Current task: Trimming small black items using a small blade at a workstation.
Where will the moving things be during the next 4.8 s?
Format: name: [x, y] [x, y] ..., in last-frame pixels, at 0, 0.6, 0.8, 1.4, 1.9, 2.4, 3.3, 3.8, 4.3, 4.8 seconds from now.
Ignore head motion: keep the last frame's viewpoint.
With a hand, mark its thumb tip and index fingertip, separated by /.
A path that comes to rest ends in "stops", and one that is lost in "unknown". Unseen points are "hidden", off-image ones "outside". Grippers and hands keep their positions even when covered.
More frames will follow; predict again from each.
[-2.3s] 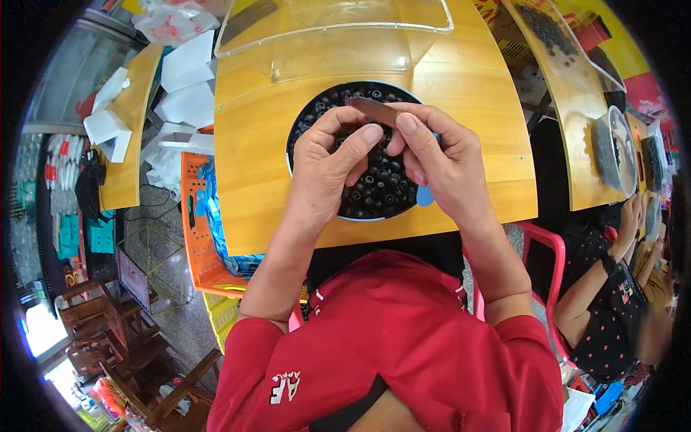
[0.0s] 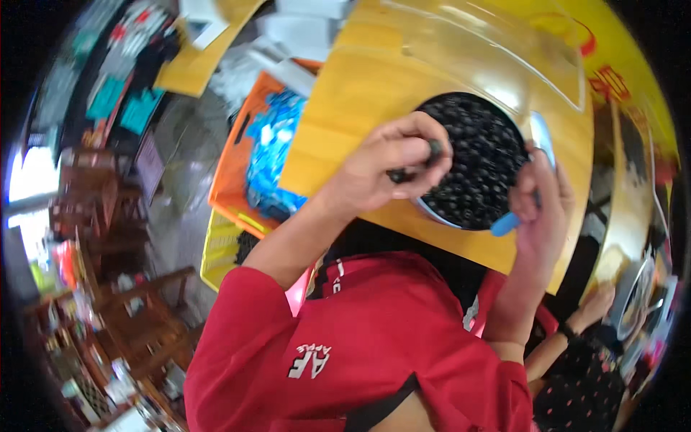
small knife with blue handle: [540, 175] [534, 167] [540, 176] [550, 197] [529, 178] [529, 175] [527, 176] [538, 183] [539, 191] [528, 177]
small black bead: hidden hidden hidden [481, 196] [500, 166] [503, 167] [505, 160] [482, 142] hidden hidden
left hand: [432, 154]/[439, 159] [229, 243]/[231, 250] [243, 183]/[239, 176] [475, 197]/[483, 190] [497, 176]/[507, 159] [504, 178]/[512, 166] [501, 162]/[507, 148] [483, 124]/[493, 134] [458, 200]/[456, 186] [499, 163]/[504, 148]
right hand: [540, 158]/[526, 141] [540, 149]/[531, 145] [546, 159]/[537, 153] [555, 187]/[549, 177] [516, 163]/[518, 153] [520, 161]/[518, 155] [538, 174]/[524, 143] [549, 174]/[527, 157] [550, 180]/[530, 165] [529, 166]/[512, 150]

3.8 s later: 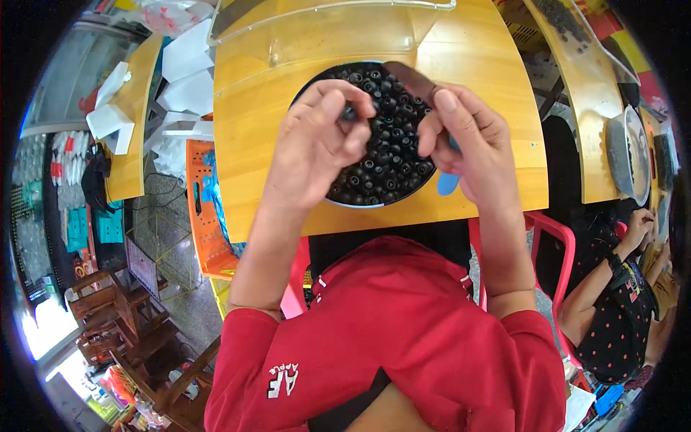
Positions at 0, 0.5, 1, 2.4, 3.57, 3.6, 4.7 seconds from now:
small knife with blue handle: [443, 112] [450, 120] [426, 113] [415, 117] [424, 106] [422, 106] [418, 114]
left hand: [337, 95]/[358, 96] [378, 174]/[369, 162] [375, 122]/[373, 103] [377, 123]/[377, 107] [392, 130]/[387, 106] [390, 128]/[385, 104] [371, 115]/[371, 99]
right hand: [447, 96]/[416, 93] [455, 101]/[427, 98] [416, 103]/[393, 96] [410, 114]/[385, 90] [400, 108]/[387, 94] [400, 108]/[386, 94] [412, 109]/[384, 89]

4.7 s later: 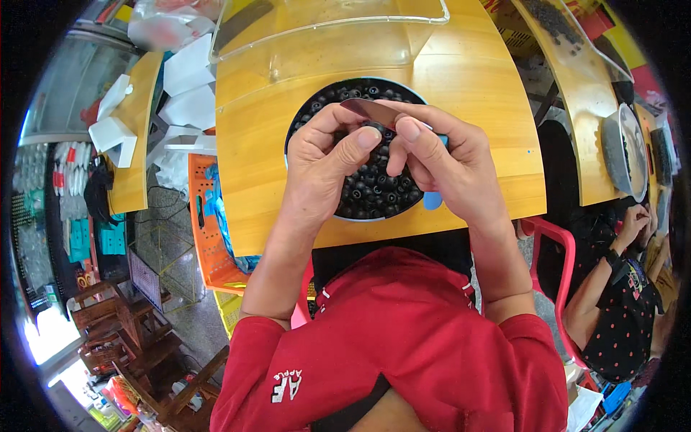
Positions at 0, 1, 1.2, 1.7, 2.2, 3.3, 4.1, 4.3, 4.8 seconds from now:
small knife with blue handle: [416, 129] [409, 121] [408, 117] [422, 116] [472, 113] [427, 127] [421, 125] [418, 128] [427, 122]
small black bead: [375, 129] [369, 120] [366, 118] [380, 127] hidden hidden hidden hidden hidden
small black bead: hidden hidden hidden hidden hidden [392, 142] [378, 138] [387, 138] [381, 127]
left hand: [371, 131]/[371, 115] [359, 124]/[370, 110] [351, 124]/[365, 104] [366, 131]/[384, 118] [376, 164]/[384, 158] [389, 151]/[385, 134] [381, 144]/[384, 132] [391, 152]/[391, 134] [376, 136]/[381, 120]
right hand: [410, 124]/[383, 105] [406, 118]/[378, 103] [405, 114]/[378, 100] [396, 116]/[381, 102] [456, 102]/[433, 92] [404, 127]/[389, 114] [396, 120]/[389, 107] [408, 125]/[389, 113] [427, 116]/[403, 100]

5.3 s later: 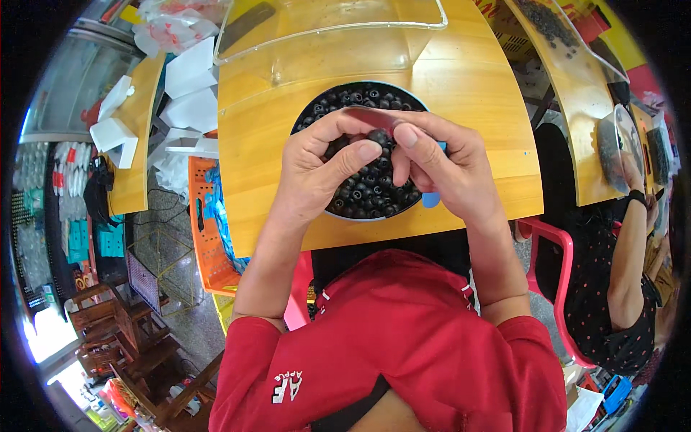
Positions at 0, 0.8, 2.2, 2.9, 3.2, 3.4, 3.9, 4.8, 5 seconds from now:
small knife with blue handle: [418, 133] [415, 134] [430, 131] [421, 125] [419, 122] [422, 124] [410, 129] [436, 120] [470, 116]
small black bead: [379, 139] [377, 140] [387, 142] [382, 137] [380, 134] [374, 122] [370, 130] [364, 128] [339, 134]
left hand: [373, 146]/[375, 132] [369, 145]/[372, 137] [381, 152]/[385, 131] [383, 146]/[381, 130] [372, 136]/[380, 124] [365, 128]/[372, 118] [363, 137]/[366, 120] [349, 122]/[368, 121] [326, 122]/[344, 127]
right hand: [406, 129]/[379, 114] [405, 128]/[380, 122] [412, 127]/[396, 116] [399, 124]/[388, 109] [400, 120]/[383, 108] [410, 120]/[389, 101] [401, 126]/[378, 108] [423, 113]/[399, 104] [467, 100]/[439, 87]

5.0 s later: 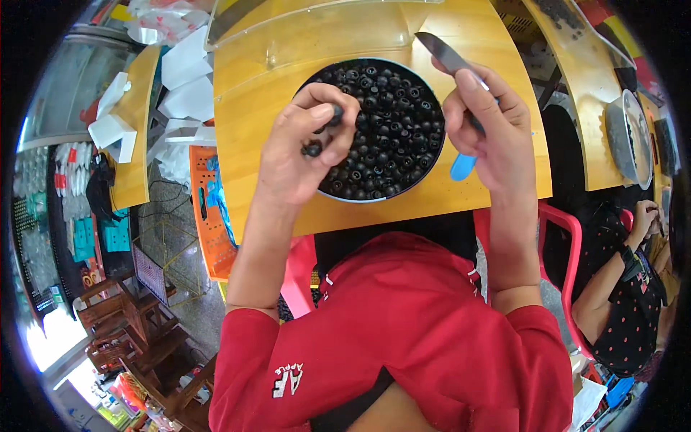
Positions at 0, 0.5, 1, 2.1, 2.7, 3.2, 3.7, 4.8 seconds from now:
small knife with blue handle: [473, 92] [473, 100] [456, 104] [427, 109] [422, 105] [417, 107] [416, 106] [411, 104]
small black bead: hidden hidden hidden [385, 122] [383, 120] [378, 107] [374, 105] [369, 104]
left hand: [319, 101]/[338, 106] [381, 165]/[384, 154] [379, 158]/[381, 144] [387, 138]/[384, 106] [374, 126]/[385, 109] [370, 112]/[375, 99] [371, 108]/[369, 92] [361, 117]/[363, 93]
right hand: [470, 74]/[439, 62] [470, 89]/[440, 75] [451, 94]/[426, 91] [400, 108]/[390, 92] [402, 111]/[389, 91] [412, 106]/[389, 85] [410, 102]/[386, 82] [408, 100]/[380, 87]

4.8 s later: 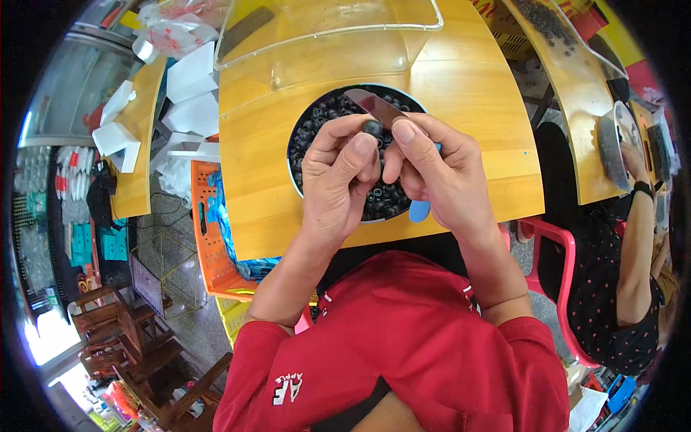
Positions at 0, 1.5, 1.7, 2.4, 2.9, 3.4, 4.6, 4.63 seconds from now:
small knife with blue handle: [410, 130] [426, 124] [426, 123] [437, 132] [438, 130] [426, 137] [415, 132] [414, 131]
small black bead: hidden hidden hidden hidden hidden [359, 156] [369, 135] [367, 136]
left hand: [364, 141]/[366, 118] [378, 143]/[378, 124] [387, 148]/[381, 126] [346, 151]/[353, 156] [351, 200]/[344, 191] [356, 165]/[357, 155] [369, 147]/[366, 125] [369, 146]/[366, 124]
right hand: [408, 127]/[382, 113] [405, 121]/[393, 104] [398, 122]/[392, 107] [433, 118]/[406, 115] [430, 123]/[407, 123] [406, 134]/[394, 128] [386, 131]/[383, 112] [387, 130]/[384, 109]

